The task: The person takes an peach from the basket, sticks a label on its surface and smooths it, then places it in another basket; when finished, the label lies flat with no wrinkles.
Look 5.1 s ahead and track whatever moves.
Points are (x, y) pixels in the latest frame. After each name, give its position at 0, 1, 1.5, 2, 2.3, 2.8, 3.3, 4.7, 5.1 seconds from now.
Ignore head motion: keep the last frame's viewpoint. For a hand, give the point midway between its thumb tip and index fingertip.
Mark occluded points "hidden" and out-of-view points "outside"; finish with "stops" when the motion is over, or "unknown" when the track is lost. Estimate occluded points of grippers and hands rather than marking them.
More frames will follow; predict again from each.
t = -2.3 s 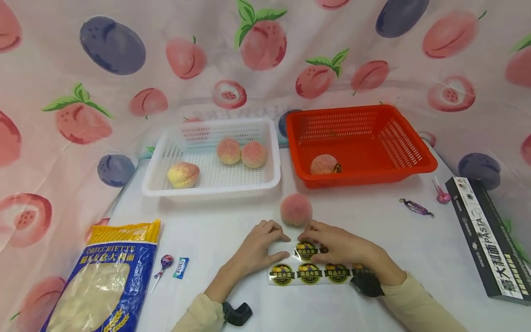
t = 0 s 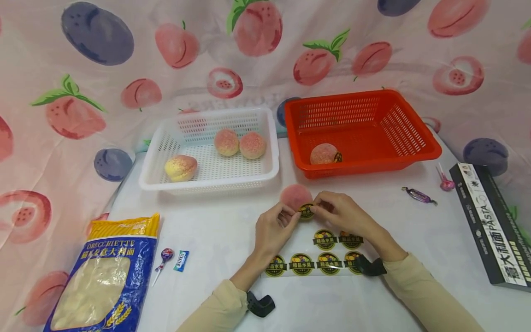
pink peach: (295, 199) (295, 200) (294, 200) (294, 201) (292, 203) (293, 206) (289, 207) (342, 128) (355, 131)
round black and gold label: (306, 212) (299, 210) (297, 209) (299, 212) (295, 215) (295, 218) (294, 216) (343, 134) (355, 136)
left hand: (298, 215) (298, 202) (297, 200) (296, 202) (296, 204) (297, 206) (296, 204) (353, 125) (365, 132)
right hand: (313, 211) (305, 200) (304, 199) (308, 194) (334, 184) (381, 170) (379, 167) stops

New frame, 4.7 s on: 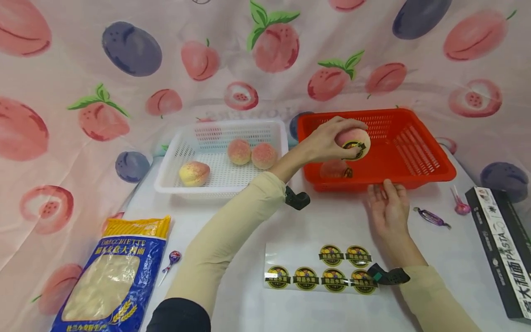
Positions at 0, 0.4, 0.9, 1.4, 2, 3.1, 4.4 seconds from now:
pink peach: (353, 143) (366, 146) (379, 149) (372, 158) (372, 166) (366, 169) (366, 169)
round black and gold label: (354, 148) (366, 152) (376, 156) (367, 165) (370, 168) (362, 175) (362, 175)
left hand: (364, 140) (377, 147) (389, 151) (382, 164) (378, 157) (359, 145) (261, 160)
right hand: (390, 182) (389, 182) (388, 183) (388, 182) (388, 181) (377, 185) (325, 207)

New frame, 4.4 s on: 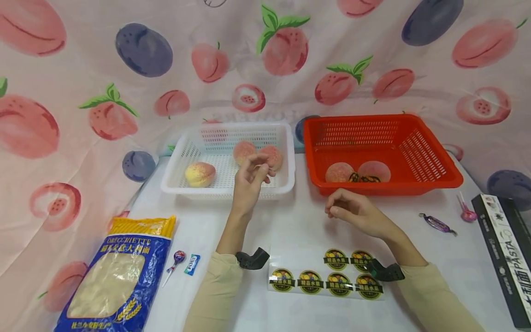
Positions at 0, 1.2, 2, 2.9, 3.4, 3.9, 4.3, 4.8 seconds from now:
left hand: (269, 162) (221, 191) stops
right hand: (332, 211) (311, 191) (287, 168) (269, 160) (264, 162) stops

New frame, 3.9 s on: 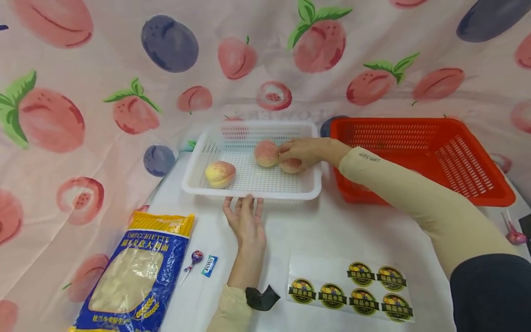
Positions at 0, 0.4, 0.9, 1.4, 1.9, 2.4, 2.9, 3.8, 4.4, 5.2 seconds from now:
pink and yellow peach: (291, 160) (290, 161) (289, 163) (288, 161) (288, 162) (296, 158) (312, 172) (336, 202) (335, 222) (338, 225)
left hand: (243, 193) (243, 193) (244, 192) (243, 192) (243, 193) (245, 194) (245, 193) (246, 193) (253, 195) (327, 237)
right hand: (288, 169) (287, 164) (287, 165) (286, 162) (286, 163) (295, 160) (312, 172) (335, 204) (334, 223) (341, 224)

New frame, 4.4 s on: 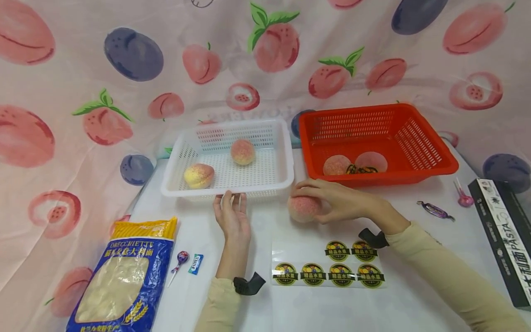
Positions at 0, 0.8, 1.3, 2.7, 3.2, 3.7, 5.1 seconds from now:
round black and gold label: (337, 251) (337, 251) (337, 251) (317, 236) (311, 219) stops
left hand: (229, 190) (299, 221) (324, 249) (312, 238) (305, 221) (300, 221) (307, 207)
right hand: (304, 207) (312, 208) (331, 220) (321, 234) (321, 222) (323, 219) (316, 208)

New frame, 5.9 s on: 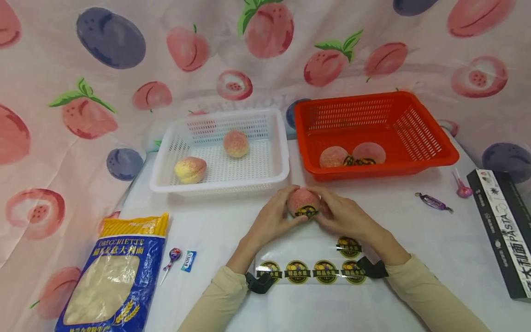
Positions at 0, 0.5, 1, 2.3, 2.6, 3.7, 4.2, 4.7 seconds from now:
pink and yellow peach: (304, 204) (304, 203) (305, 205) (314, 206) (322, 199) (367, 143) (389, 133) (408, 134)
round black and gold label: (306, 212) (306, 212) (307, 213) (316, 211) (324, 204) (372, 142) (392, 137) (408, 140)
left hand: (304, 203) (305, 205) (312, 206) (318, 210) (328, 203) (374, 149) (397, 141) (412, 143)
right hand: (313, 203) (335, 197) (400, 173) (405, 165) (404, 166) (400, 168) stops

